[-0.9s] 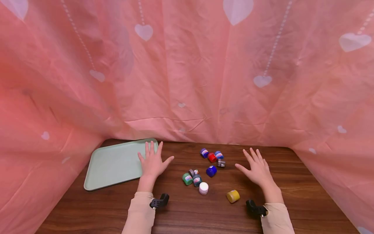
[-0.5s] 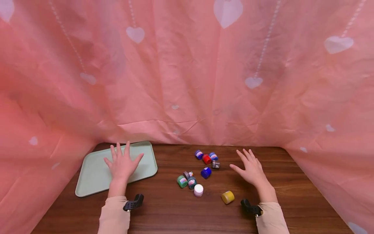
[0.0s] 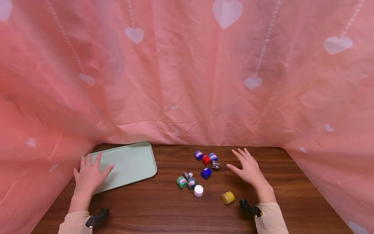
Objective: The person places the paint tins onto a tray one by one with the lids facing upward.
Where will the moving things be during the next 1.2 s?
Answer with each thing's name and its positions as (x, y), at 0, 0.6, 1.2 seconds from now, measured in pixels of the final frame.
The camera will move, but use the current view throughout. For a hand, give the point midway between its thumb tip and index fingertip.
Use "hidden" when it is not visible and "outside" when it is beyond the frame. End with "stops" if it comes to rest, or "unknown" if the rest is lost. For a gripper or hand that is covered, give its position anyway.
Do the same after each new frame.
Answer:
left hand: (111, 159) (100, 172) (106, 171)
right hand: (234, 157) (228, 163) (225, 185)

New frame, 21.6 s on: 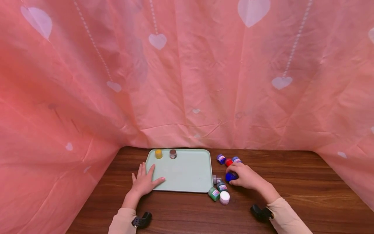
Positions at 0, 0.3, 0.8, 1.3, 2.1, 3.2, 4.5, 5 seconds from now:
dark blue paint tin: (231, 177) (231, 176) (229, 169) (218, 162) (198, 149) (189, 152) stops
right hand: (232, 178) (232, 177) (230, 170) (219, 163) (200, 148) (191, 152) stops

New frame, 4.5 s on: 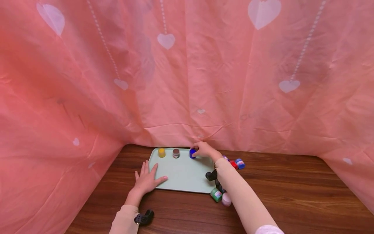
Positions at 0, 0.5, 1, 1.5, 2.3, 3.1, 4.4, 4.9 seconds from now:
white paint tin: (227, 200) (227, 200) (227, 200) (227, 200) (227, 200) (227, 199) (230, 201) (234, 195)
right hand: (194, 152) (195, 151) (203, 154) (214, 162) (228, 180) (232, 199) (233, 202) (238, 197)

